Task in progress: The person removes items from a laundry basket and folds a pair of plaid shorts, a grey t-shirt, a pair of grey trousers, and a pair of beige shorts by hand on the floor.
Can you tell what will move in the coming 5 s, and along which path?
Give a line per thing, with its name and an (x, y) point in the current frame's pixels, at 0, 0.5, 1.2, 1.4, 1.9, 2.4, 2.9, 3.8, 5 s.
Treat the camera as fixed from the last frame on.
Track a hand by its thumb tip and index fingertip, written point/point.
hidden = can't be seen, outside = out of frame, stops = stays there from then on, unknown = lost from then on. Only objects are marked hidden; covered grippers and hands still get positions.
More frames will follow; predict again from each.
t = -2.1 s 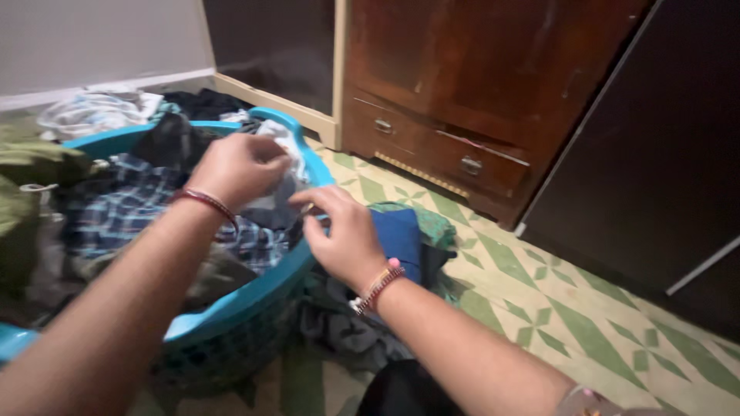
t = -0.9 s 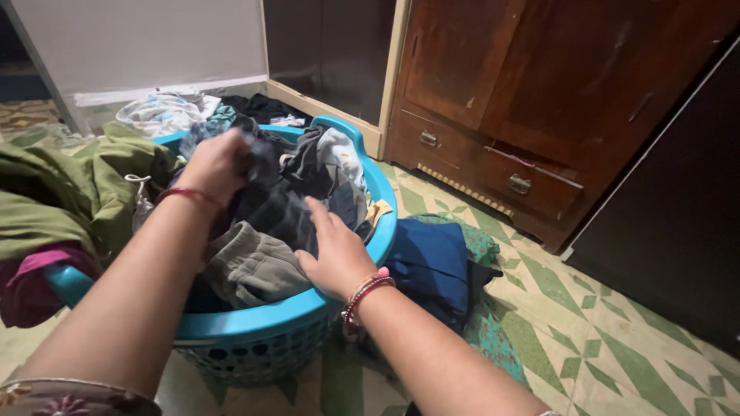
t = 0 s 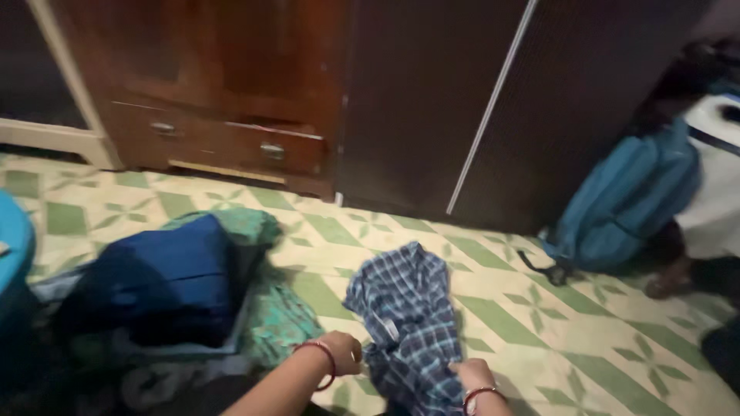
blue plaid shorts: (407, 318) (441, 318) (447, 311) (434, 307) (426, 334) (393, 344) (409, 344) (437, 303) (409, 271)
left hand: (356, 371)/(356, 362) (389, 353)/(372, 330) (437, 310)/(433, 304) (413, 313)/(409, 272) (405, 287)/(404, 296) (327, 292)/(335, 295) (333, 350)/(332, 338) (373, 304)/(364, 301) (328, 250)/(319, 241)
right hand: (450, 361)/(461, 362) (414, 396)/(418, 360) (432, 344)/(430, 332) (442, 324)/(433, 310) (493, 330)/(499, 316) (443, 347)/(446, 326) (471, 333)/(455, 326) (445, 348)/(458, 325) (493, 282)/(499, 270)

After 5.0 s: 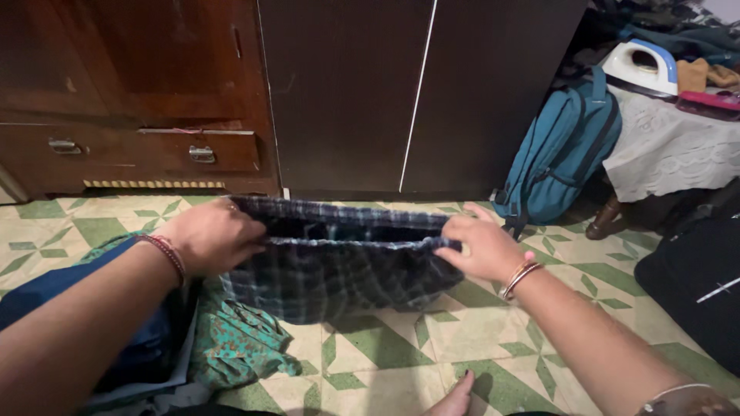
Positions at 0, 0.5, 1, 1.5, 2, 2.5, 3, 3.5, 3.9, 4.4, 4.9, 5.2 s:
blue plaid shorts: (341, 263) (352, 308) (353, 172) (358, 320) (352, 208) (353, 259) (362, 292) (356, 301) (353, 298) (357, 280) (414, 286) (401, 293)
left hand: (256, 253)/(246, 244) (264, 242)/(247, 222) (221, 133)/(205, 119) (267, 308)/(241, 282) (264, 189)/(246, 148) (284, 335)/(284, 330) (306, 389)/(334, 350) (321, 410)/(341, 386) (339, 384)/(346, 360) (314, 258)/(324, 246) (351, 285)/(359, 261) (344, 289)/(344, 270)
right hand: (439, 254)/(444, 241) (474, 228)/(462, 232) (493, 152)/(490, 134) (445, 310)/(478, 318) (444, 176)/(463, 163) (426, 292)/(435, 300) (419, 330)/(454, 347) (391, 347)/(415, 364) (404, 329)/(427, 322) (413, 223)/(392, 220) (430, 186)/(419, 182) (425, 211)/(407, 208)

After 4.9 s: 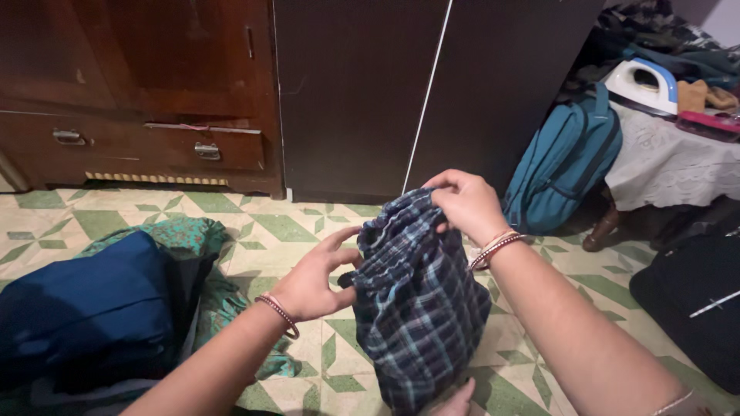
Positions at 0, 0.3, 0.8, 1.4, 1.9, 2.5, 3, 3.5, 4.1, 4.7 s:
blue plaid shorts: (416, 295) (404, 301) (355, 286) (355, 283) (360, 315) (362, 327) (306, 294) (64, 323) (75, 299) (75, 299)
left hand: (354, 292)/(363, 268) (347, 295)/(348, 276) (338, 216)/(341, 185) (325, 336)/(338, 307) (315, 306)/(307, 304) (332, 331)/(315, 335) (261, 291)/(266, 284) (49, 338)/outside outside outside
right hand: (435, 197)/(425, 192) (430, 222)/(412, 217) (421, 210)/(409, 203) (422, 327)/(404, 320) (405, 302)/(408, 304) (398, 338)/(419, 325) (354, 295)/(352, 272) (129, 340)/(155, 307) outside outside

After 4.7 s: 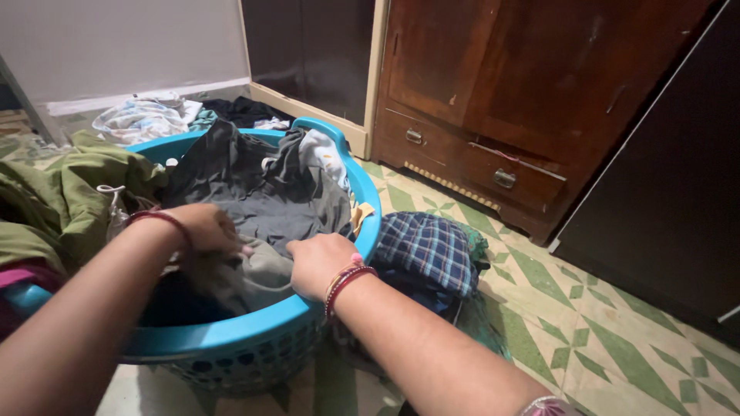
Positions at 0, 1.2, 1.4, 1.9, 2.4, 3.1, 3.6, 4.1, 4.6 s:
grey t-shirt: (260, 196) (342, 170) (418, 205) (643, 368) outside outside outside outside outside
left hand: (247, 254)/(227, 243) (460, 178)/(462, 161) (639, 283)/(648, 246) (592, 369)/(604, 347) outside (515, 399)/(507, 376) outside/(528, 413) outside outside/(607, 349)
right hand: (299, 267)/(292, 261) (394, 222)/(406, 194) (541, 259)/(538, 237) outside outside outside outside outside outside

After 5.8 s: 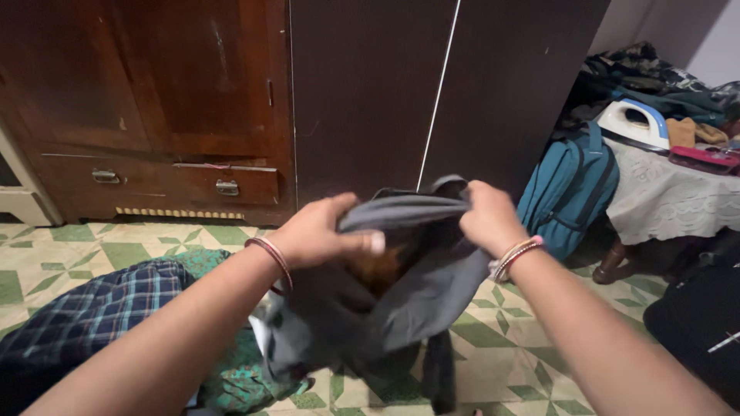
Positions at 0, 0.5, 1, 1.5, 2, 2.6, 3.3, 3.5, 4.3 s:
grey t-shirt: (382, 289) (386, 300) (381, 318) (375, 326) (378, 327) (386, 345) (381, 345) (375, 365) (362, 363)
left hand: (356, 242)/(355, 222) (356, 248)/(352, 236) (358, 254)/(351, 252) (327, 255)/(333, 262) (305, 273)/(296, 274) (321, 312)/(315, 303) (306, 384)/(301, 364) (265, 398)/(268, 378) (296, 310)/(300, 321)
right hand: (467, 214)/(459, 197) (457, 253)/(451, 240) (445, 281)/(445, 270) (434, 298)/(433, 281) (425, 304)/(413, 292) (438, 298)/(419, 290) (472, 328)/(462, 310) (462, 329)/(452, 318) (446, 320)/(447, 319)

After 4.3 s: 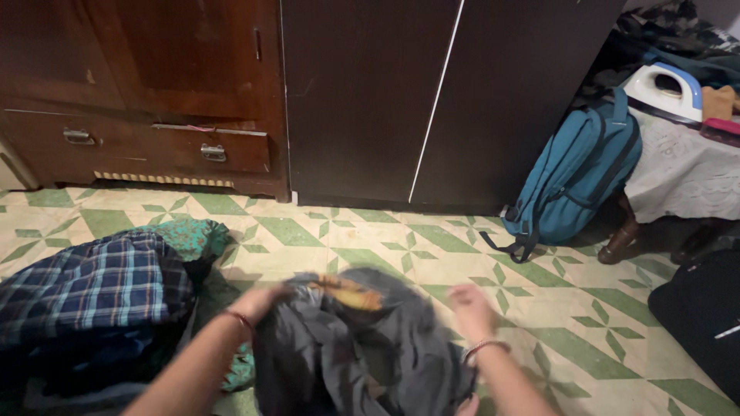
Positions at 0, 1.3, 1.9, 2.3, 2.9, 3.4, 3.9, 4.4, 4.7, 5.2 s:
grey t-shirt: (358, 341) (365, 337) (360, 330) (374, 332) (367, 320) (346, 357) (335, 350) (339, 343) (333, 350) (329, 353)
left hand: (290, 286)/(294, 298) (295, 304)/(280, 276) (372, 305)/(373, 296) (331, 311)/(352, 321) (243, 234)/(223, 222) (346, 340)/(338, 309) (244, 306)/(247, 288) (275, 313)/(275, 271) (353, 339)/(360, 328) (294, 299)/(312, 301)
right hand: (446, 297)/(446, 296) (431, 286)/(415, 293) (400, 290)/(369, 302) (435, 266)/(414, 267) (467, 280)/(459, 274) (370, 323)/(349, 301) (383, 410)/(383, 378) (395, 329)/(387, 311) (373, 330)/(365, 301) (388, 380)/(368, 367)

